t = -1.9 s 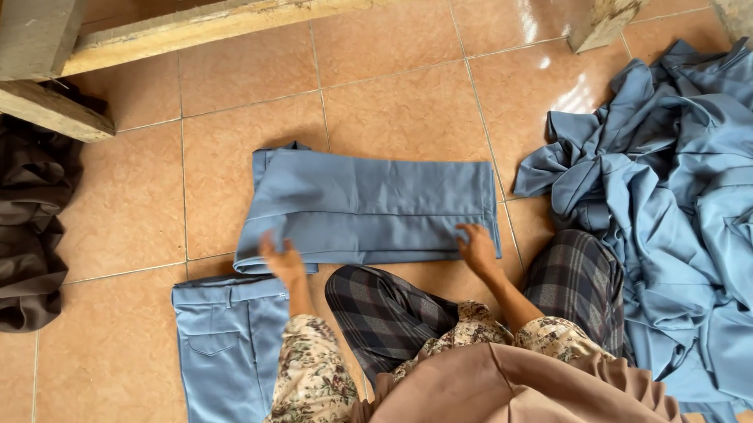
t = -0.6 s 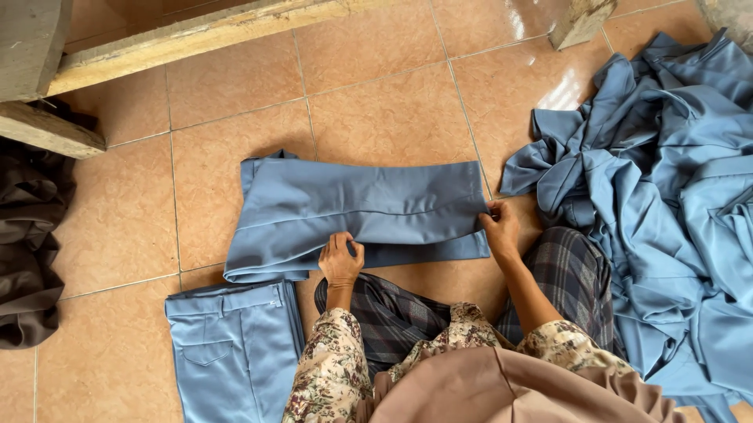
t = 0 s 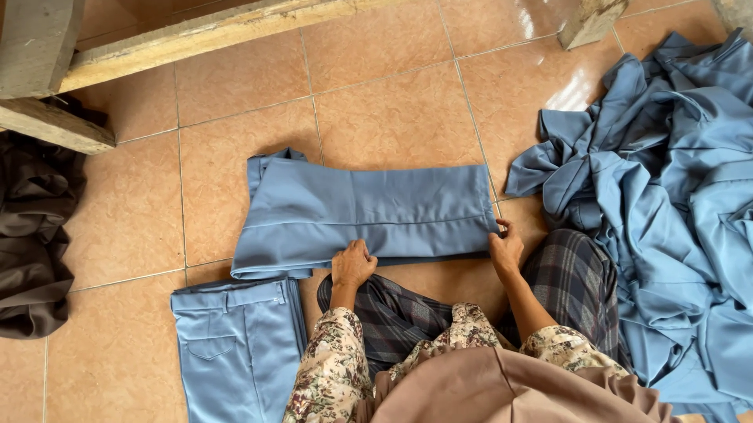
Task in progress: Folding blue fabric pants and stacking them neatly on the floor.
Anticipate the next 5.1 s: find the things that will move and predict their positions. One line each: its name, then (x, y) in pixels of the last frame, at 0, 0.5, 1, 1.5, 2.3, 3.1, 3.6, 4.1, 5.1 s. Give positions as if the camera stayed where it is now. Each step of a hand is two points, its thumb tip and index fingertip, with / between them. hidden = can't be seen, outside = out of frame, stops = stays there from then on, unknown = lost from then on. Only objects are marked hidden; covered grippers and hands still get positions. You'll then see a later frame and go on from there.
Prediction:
blue fabric pants: (365, 216) (360, 221) (357, 219) (416, 201) (384, 216) (401, 208) (440, 207) (428, 213) (426, 212)
left hand: (369, 258)/(363, 257) (365, 266)/(362, 266) (361, 257)/(349, 235) (464, 248)/(454, 216) (363, 234)/(369, 237) (404, 256)/(398, 233) (501, 291)/(488, 264) (414, 260)/(418, 253) (371, 256)/(351, 245)
right hand: (491, 237)/(496, 222) (478, 227)/(493, 223) (461, 216)/(472, 213) (569, 176)/(566, 162) (428, 217)/(439, 203) (523, 197)/(525, 181) (463, 188)/(472, 165) (458, 253)/(463, 228) (457, 268)/(463, 240)

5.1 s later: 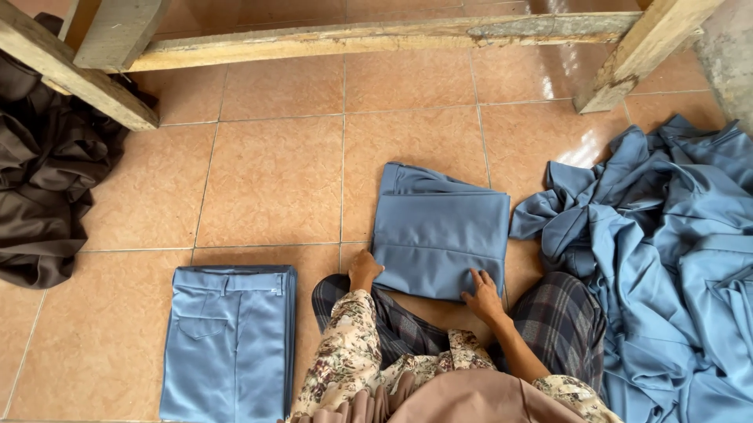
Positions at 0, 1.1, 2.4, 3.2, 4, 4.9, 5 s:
blue fabric pants: (441, 235) (362, 226) (411, 230) (421, 216) (419, 215) (227, 289) (207, 328)
left hand: (382, 267)/(364, 254) (411, 207)/(386, 196) (418, 300)/(408, 296) (417, 287)/(407, 287) (423, 256)/(400, 260) (217, 355)/(190, 344) (216, 393)/(185, 387)
right hand: (462, 293)/(472, 268) (426, 280)/(424, 274) (474, 198)/(488, 196) (488, 170)/(490, 167) (478, 206)/(490, 212) (285, 207)/(291, 192) (268, 245)/(273, 228)

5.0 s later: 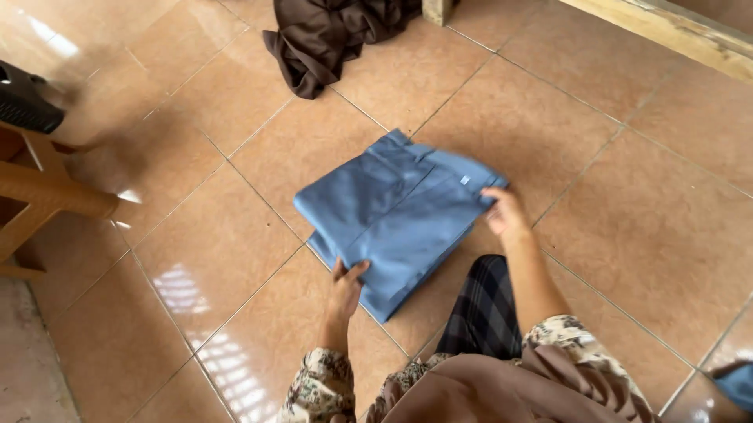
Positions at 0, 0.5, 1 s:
blue fabric pants: (394, 211) (387, 225) (382, 229)
left hand: (374, 262)/(357, 239) (365, 290)/(349, 283) (345, 273)/(327, 265)
right hand: (485, 188)/(497, 176) (455, 222)/(471, 206) (450, 217)/(453, 195)

